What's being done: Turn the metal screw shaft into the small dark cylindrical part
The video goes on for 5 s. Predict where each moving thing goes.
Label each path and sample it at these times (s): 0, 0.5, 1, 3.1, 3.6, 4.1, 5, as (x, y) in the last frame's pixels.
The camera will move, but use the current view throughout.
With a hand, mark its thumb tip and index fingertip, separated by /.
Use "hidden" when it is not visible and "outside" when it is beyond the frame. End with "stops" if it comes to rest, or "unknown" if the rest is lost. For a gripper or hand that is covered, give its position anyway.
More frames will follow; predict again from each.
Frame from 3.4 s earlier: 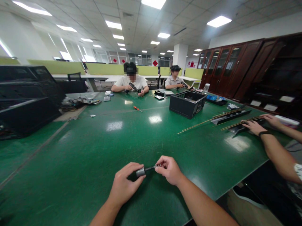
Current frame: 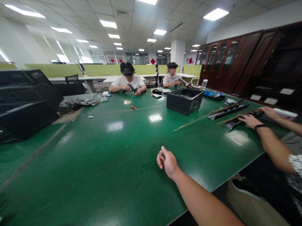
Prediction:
metal screw shaft: (160, 154) (157, 160) (154, 163) hidden hidden hidden hidden
metal screw shaft: hidden hidden hidden hidden hidden (133, 163) (149, 167)
right hand: (162, 146)/(163, 161) (155, 150)/(157, 165) (152, 155)/(156, 166) (146, 173)/(153, 175) (145, 176)/(152, 176) (146, 172)/(147, 165) (147, 174)/(146, 169)

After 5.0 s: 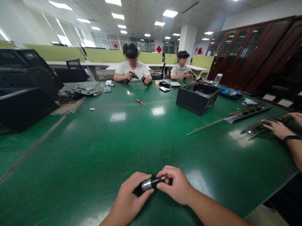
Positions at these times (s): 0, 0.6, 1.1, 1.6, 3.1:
right hand: (158, 187)/(156, 181) (157, 187)/(155, 183) (159, 185)/(158, 182) (158, 185)/(158, 182) (163, 181)/(163, 178)

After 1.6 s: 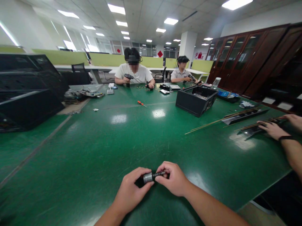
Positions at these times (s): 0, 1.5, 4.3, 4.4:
metal screw shaft: (160, 174) (162, 171) (165, 184) (166, 187)
left hand: (151, 181)/(151, 173) (150, 179)/(150, 171) (156, 204)/(159, 186) (169, 191)/(174, 180)
right hand: (157, 179)/(157, 176) (161, 175)/(161, 173) (165, 188)/(161, 184) (166, 188)/(163, 185)

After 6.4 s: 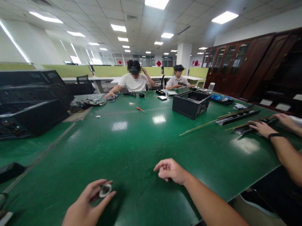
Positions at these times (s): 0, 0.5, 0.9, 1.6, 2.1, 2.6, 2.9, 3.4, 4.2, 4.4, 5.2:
dark cylindrical part with silver band: (105, 191) (146, 172) (148, 173) (148, 174) (148, 174) (149, 175) (148, 174) (147, 174) stops
metal screw shaft: (103, 187) (159, 168) (160, 169) (160, 169) (160, 170) (160, 171) (160, 170) (160, 169) stops
left hand: (121, 188)/(117, 180) (149, 176)/(150, 166) (150, 176)/(151, 170) (152, 177)/(152, 170) (152, 177)/(152, 170) (152, 177)/(152, 170) (151, 176)/(152, 170) (151, 175)/(151, 169) stops

